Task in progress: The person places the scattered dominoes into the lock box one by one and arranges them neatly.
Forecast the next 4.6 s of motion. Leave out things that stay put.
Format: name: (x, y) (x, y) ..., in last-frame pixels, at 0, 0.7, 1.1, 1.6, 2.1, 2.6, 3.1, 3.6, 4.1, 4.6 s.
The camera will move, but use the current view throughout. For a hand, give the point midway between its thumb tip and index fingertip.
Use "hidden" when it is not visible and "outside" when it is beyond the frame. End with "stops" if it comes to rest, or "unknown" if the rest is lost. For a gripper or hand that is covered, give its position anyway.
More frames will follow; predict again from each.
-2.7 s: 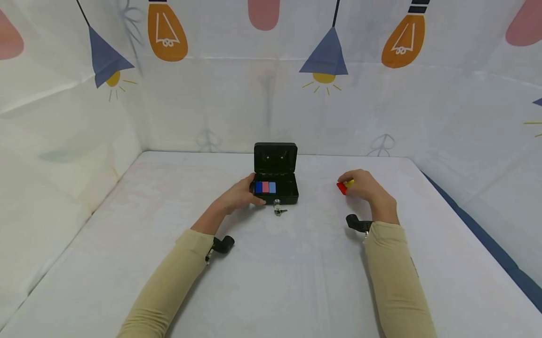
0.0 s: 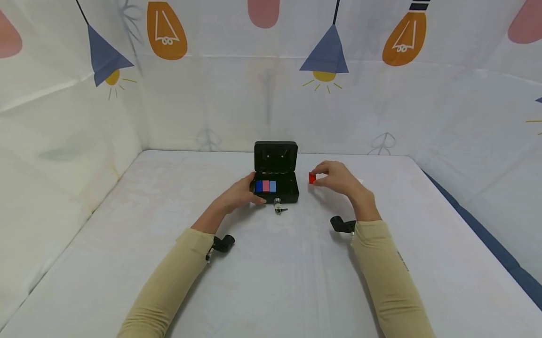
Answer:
red domino: (312, 178) (301, 178) (294, 179) (285, 183) (282, 185) stops
right hand: (315, 179) (302, 179) (295, 180) (285, 185) (283, 187) stops

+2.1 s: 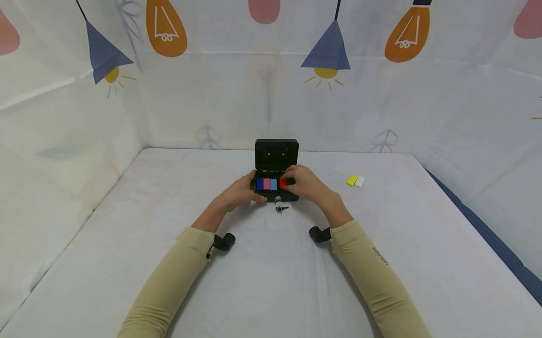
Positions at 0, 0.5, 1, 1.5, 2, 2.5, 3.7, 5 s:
right hand: (284, 185) (283, 186) (283, 187) (284, 186) (282, 186) (283, 186) (299, 176) (331, 175)

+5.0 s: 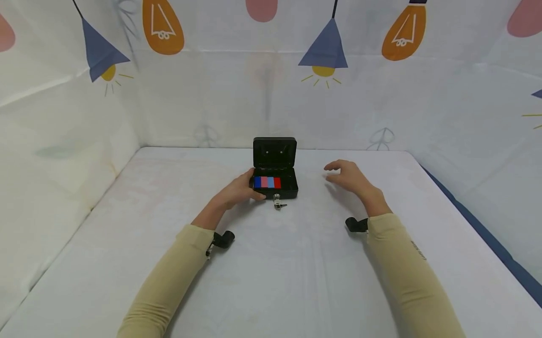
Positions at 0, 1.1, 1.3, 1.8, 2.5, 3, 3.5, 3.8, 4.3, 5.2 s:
yellow domino: (350, 178) (350, 178) (350, 176) (347, 178) (335, 176) (327, 177) (316, 177) (310, 176) (299, 174) (285, 181)
right hand: (329, 173) (349, 177) (351, 178) (350, 179) (338, 177) (329, 178) (319, 178) (312, 176) (300, 175) (286, 181)

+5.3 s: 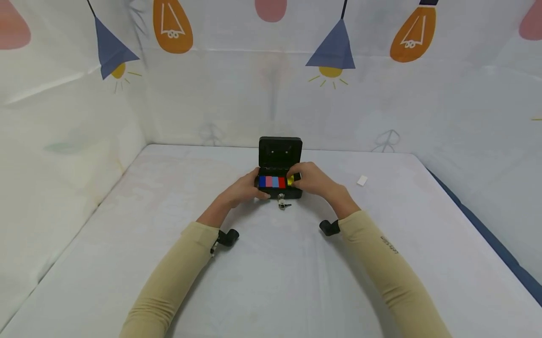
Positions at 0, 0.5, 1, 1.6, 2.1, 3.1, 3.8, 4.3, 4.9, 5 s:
right hand: (290, 182) (289, 182) (287, 183) (287, 183) (289, 181) (303, 174) (317, 178) (328, 179) (342, 179) (344, 179)

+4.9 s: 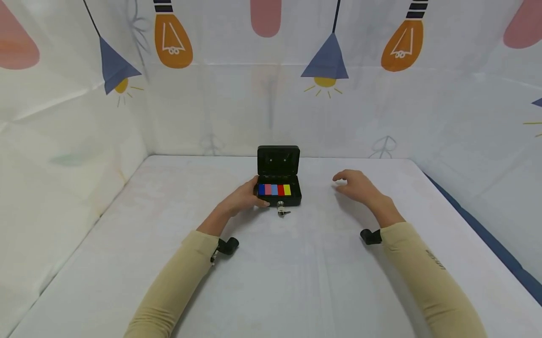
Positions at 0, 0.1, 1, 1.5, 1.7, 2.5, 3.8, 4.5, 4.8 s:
white domino: (360, 185) (360, 185) (360, 185) (361, 186) (361, 187) (356, 188) (328, 189) (313, 186) (305, 184)
right hand: (339, 184) (342, 184) (360, 184) (363, 187) (364, 188) (360, 189) (331, 189) (315, 188) (308, 185)

